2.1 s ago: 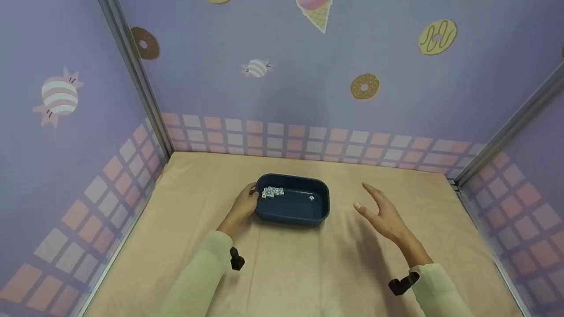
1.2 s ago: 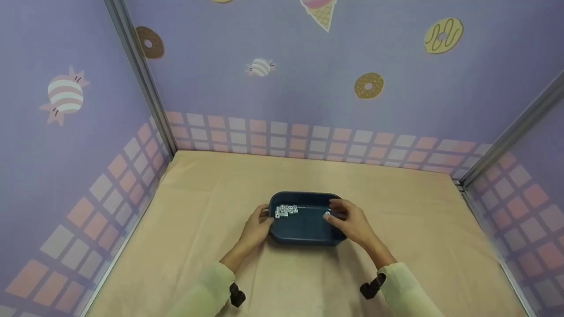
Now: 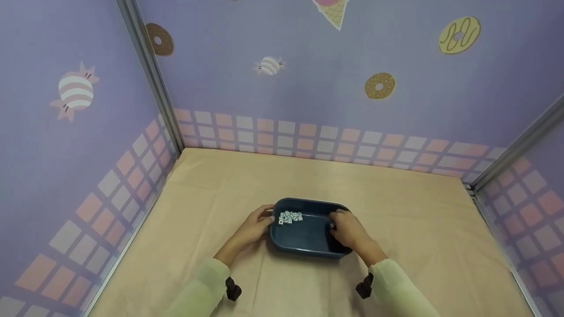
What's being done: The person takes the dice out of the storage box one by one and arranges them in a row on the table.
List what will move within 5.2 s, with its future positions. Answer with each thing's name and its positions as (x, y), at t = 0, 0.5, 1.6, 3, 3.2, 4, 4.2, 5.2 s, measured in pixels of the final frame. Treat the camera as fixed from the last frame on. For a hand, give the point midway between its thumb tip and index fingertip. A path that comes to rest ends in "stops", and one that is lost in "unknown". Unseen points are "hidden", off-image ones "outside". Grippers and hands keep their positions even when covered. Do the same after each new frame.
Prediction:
dark blue storage box: (311, 228) (311, 228) (296, 229) stops
small white die: (332, 225) (332, 223) (342, 238) stops
left hand: (272, 207) (272, 207) (256, 207) stops
right hand: (328, 223) (330, 219) (338, 234) (294, 203) (287, 205) (281, 216) (282, 216) (286, 215)

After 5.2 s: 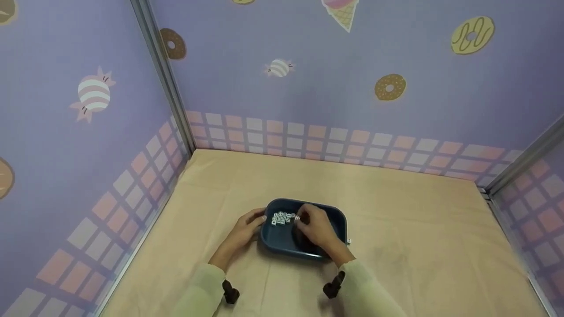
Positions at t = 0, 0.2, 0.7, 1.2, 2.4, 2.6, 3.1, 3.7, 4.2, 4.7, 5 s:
small white die: (297, 218) (316, 213) (358, 230) (353, 241) stops
small white die: hidden (293, 215) (293, 215) (293, 215) (293, 215) (293, 215) (293, 215) (301, 218) (308, 220) (359, 231) (359, 241)
right hand: (294, 216) (314, 211) (354, 226) (349, 239) (335, 210) (312, 208) (289, 210) (290, 219) (304, 217) (353, 228) (355, 238)

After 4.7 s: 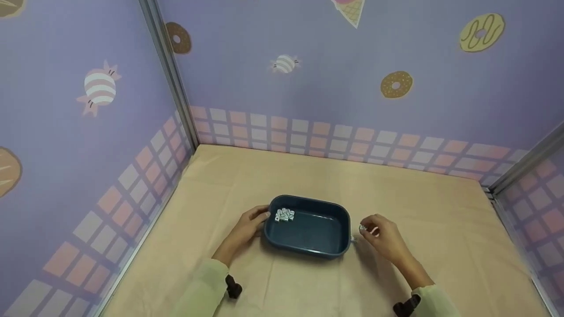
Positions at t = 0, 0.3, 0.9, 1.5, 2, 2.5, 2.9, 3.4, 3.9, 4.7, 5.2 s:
small white die: (362, 228) (362, 238) stops
small white die: hidden hidden hidden hidden hidden hidden hidden hidden hidden (299, 214) (366, 227)
right hand: (356, 225) (358, 235) (353, 237) (354, 228) (315, 205) (291, 206) (290, 208) (290, 210) (290, 214) (298, 210) (361, 223)

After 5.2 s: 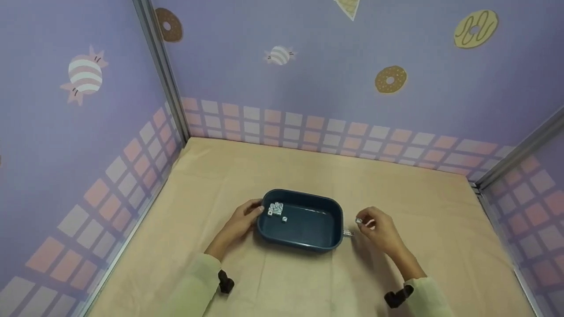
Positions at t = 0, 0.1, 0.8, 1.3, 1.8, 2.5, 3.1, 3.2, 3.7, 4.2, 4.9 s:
small white die: (359, 221) (362, 228) (357, 235) stops
small white die: (285, 218) (285, 218) (285, 218) (285, 218) (285, 218) (285, 218) (307, 218) (324, 217) (364, 228) (361, 235) (361, 236)
right hand: (353, 217) (357, 225) (351, 232) (350, 230) (324, 203) (280, 216) (304, 214) (320, 214) (360, 226) (357, 232) (355, 233)

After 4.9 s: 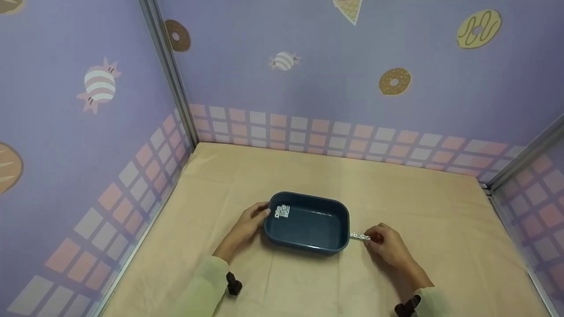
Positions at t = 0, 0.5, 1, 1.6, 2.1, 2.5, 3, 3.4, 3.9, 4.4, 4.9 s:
small white die: hidden hidden hidden hidden (288, 218) (290, 222) (317, 215) (370, 221) (374, 237) stops
right hand: (362, 235) (359, 228) (313, 201) (281, 207) (284, 216) (286, 219) (313, 213) (365, 219) (370, 235) (367, 236) (365, 237)

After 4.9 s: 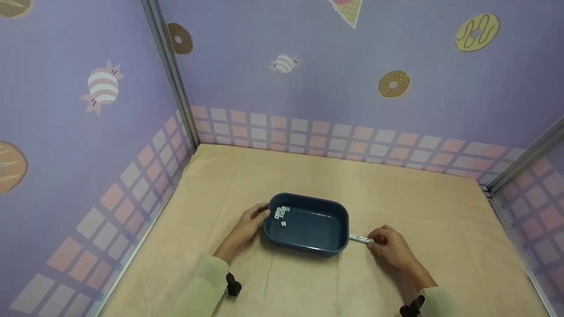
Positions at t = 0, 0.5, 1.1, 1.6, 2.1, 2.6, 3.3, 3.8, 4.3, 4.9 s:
small white die: (284, 224) (284, 224) (284, 224) (284, 224) (284, 224) (286, 225) (338, 219) (362, 222) (381, 236) (377, 242)
right hand: (365, 238) (350, 221) (294, 213) (282, 221) (280, 222) (282, 222) (333, 217) (357, 220) (376, 234) (373, 240)

